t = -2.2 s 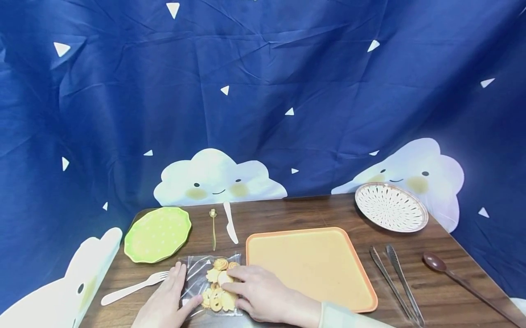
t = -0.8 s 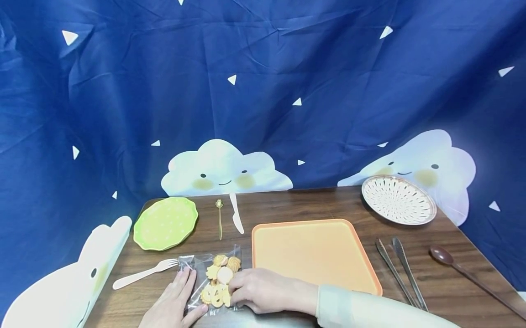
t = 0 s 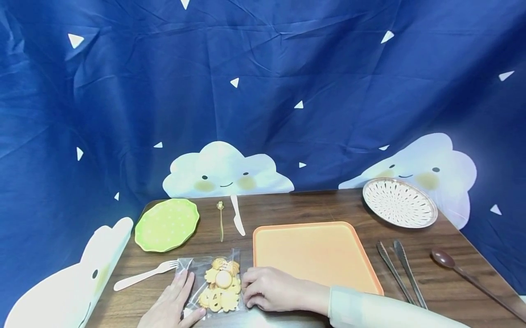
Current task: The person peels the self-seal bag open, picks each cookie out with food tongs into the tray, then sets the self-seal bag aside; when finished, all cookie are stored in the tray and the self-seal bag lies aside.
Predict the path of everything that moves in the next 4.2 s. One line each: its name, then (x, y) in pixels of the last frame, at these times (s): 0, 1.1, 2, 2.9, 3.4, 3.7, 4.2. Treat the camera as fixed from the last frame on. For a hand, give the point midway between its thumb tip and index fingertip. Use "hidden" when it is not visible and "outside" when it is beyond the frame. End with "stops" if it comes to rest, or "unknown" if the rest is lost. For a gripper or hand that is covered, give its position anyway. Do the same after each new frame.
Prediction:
left hand: (207, 291) (207, 292) (202, 291) (208, 282) (209, 281) (206, 281) (202, 281)
right hand: (252, 304) (240, 277) (245, 286) stops

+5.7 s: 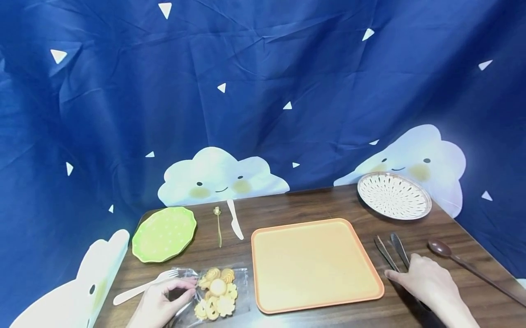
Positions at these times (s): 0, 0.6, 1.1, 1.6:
metal food tongs: (403, 269) (376, 250) (307, 258) (269, 270)
right hand: (403, 270) (375, 253) (310, 256) (271, 271)

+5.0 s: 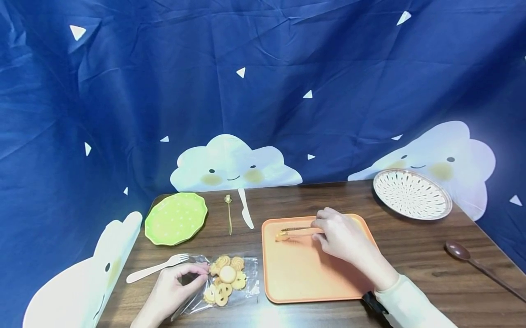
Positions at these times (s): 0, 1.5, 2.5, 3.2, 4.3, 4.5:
metal food tongs: (315, 231) (276, 263) (269, 266) (261, 265) (337, 240) (338, 240)
pale round cookie: (228, 274) (228, 274) (228, 274) (232, 268) (308, 235) (309, 235)
right hand: (322, 233) (282, 265) (279, 268) (269, 269) (338, 240) (339, 241)

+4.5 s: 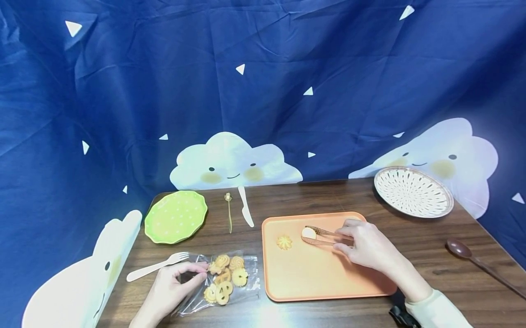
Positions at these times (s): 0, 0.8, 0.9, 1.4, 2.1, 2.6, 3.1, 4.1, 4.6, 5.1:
metal food tongs: (339, 239) (307, 249) (299, 253) (277, 271) (272, 272) (274, 264) (322, 239) (367, 242) (370, 246) (334, 250)
scalloped cookie with center hole: (240, 277) (240, 277) (240, 277) (240, 277) (237, 276) (240, 266) (290, 236) (329, 234) stops
right hand: (340, 240) (308, 251) (301, 254) (283, 272) (273, 274) (279, 267) (325, 242) (370, 243) (373, 247) (338, 253)

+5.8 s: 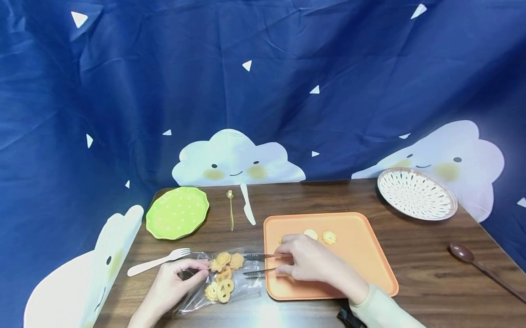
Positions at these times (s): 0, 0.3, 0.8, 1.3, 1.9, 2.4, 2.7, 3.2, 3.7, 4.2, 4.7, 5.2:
metal food tongs: (278, 263) (274, 260) (266, 259) (270, 257) (309, 260) (325, 269) (324, 269) (323, 263) (283, 261) (268, 269) (259, 269) (261, 265)
golden swirl cookie: (236, 261) (236, 261) (236, 261) (241, 259) (275, 259) (291, 265) stops
right hand: (282, 264) (274, 262) (268, 260) (275, 261) (311, 262) (327, 271) (328, 271) (325, 265) (288, 263) (272, 272) (262, 270) (267, 268)

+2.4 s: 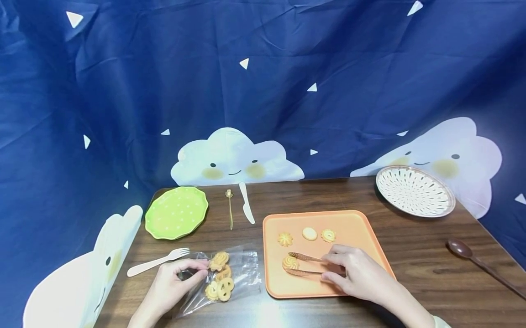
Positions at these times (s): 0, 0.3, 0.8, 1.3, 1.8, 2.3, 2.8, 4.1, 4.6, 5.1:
metal food tongs: (324, 267) (324, 267) (322, 261) (283, 260) (267, 268) (259, 268) (260, 264) (260, 273) (298, 255) (347, 251)
pretzel-shaped cookie: (225, 289) (225, 289) (225, 289) (225, 289) (225, 289) (225, 289) (227, 291) (230, 287) (265, 260) (313, 252)
right hand: (327, 269) (327, 269) (325, 262) (287, 262) (271, 271) (261, 269) (266, 267) (265, 271) (304, 254) (350, 252)

